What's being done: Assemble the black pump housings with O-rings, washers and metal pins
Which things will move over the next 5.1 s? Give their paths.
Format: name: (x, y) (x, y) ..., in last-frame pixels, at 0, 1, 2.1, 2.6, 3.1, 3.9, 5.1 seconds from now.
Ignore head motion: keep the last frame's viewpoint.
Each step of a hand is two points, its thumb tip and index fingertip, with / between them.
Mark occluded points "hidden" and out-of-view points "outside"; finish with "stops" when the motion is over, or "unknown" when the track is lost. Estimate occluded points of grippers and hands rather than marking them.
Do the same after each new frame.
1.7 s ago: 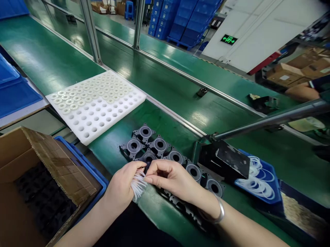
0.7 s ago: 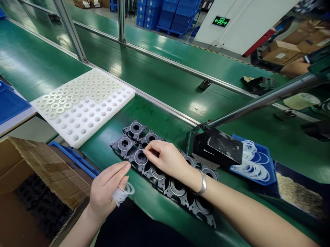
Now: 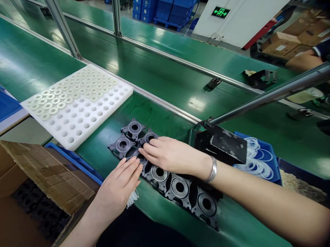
bunch of white O-rings: (132, 198) (139, 202) (153, 211) (156, 212) (160, 212) (173, 219) (174, 234)
left hand: (137, 179)/(144, 168) (141, 182)/(148, 172) (154, 193)/(163, 180) (157, 194)/(166, 181) (159, 193)/(169, 179) (173, 195)/(180, 186) (174, 208)/(186, 197)
right hand: (149, 157)/(147, 155) (158, 187)/(154, 183) (168, 165)/(167, 165) (175, 172)/(177, 170) (181, 178)/(172, 172) (197, 240)/(188, 221) (194, 181)/(198, 188)

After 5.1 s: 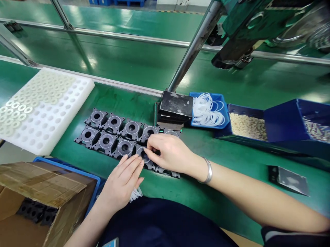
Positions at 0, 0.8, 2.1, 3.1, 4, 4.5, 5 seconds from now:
bunch of white O-rings: (136, 194) (142, 197) (153, 191) (160, 202) (164, 204) (164, 203) (157, 197)
thin white O-ring: hidden hidden (159, 179) (171, 159) stops
left hand: (139, 175)/(145, 163) (145, 180)/(149, 166) (151, 177)/(163, 166) (162, 184)/(172, 174) (167, 185)/(174, 172) (165, 184)/(174, 173) (156, 181)/(170, 171)
right hand: (149, 149)/(153, 153) (154, 158)/(153, 155) (164, 184)/(172, 180) (171, 153)/(176, 157) (189, 168)/(185, 168) (196, 164)/(189, 151) (167, 176)/(186, 143)

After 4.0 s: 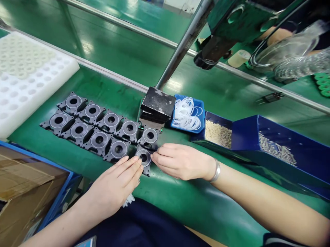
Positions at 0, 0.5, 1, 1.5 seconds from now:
bunch of white O-rings: (128, 200) (128, 199) (123, 193) (142, 170)
left hand: (135, 182)/(144, 169) (133, 181)/(144, 171) (126, 177)/(141, 168) (150, 158)/(156, 159)
right hand: (158, 167)/(156, 166) (165, 163)/(161, 150) (138, 173)/(160, 141) (134, 176)/(160, 139)

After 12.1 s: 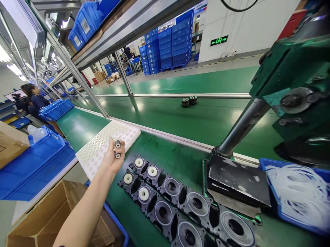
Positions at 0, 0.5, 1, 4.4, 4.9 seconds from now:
pair of cream washers: (118, 150) (133, 162) (154, 178) (167, 199) (167, 199)
pair of cream washers: hidden hidden hidden (152, 176) (167, 177)
left hand: (111, 138)/(118, 142) (143, 164)/(133, 159) (167, 184)/(162, 174) (158, 187)/(153, 174) (188, 191)/(185, 176)

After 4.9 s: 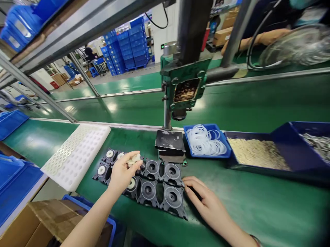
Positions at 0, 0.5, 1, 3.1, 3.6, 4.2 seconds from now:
pair of cream washers: (134, 161) (146, 166) (151, 180) stops
pair of cream washers: hidden hidden hidden (90, 125) (101, 136) (133, 168)
left hand: (141, 161)/(140, 153) (150, 167)/(154, 160) (149, 181)/(156, 173) (89, 120)/(91, 120) unknown
right hand: (186, 187)/(183, 190) (187, 186)/(184, 190) (188, 185)/(184, 177) unknown

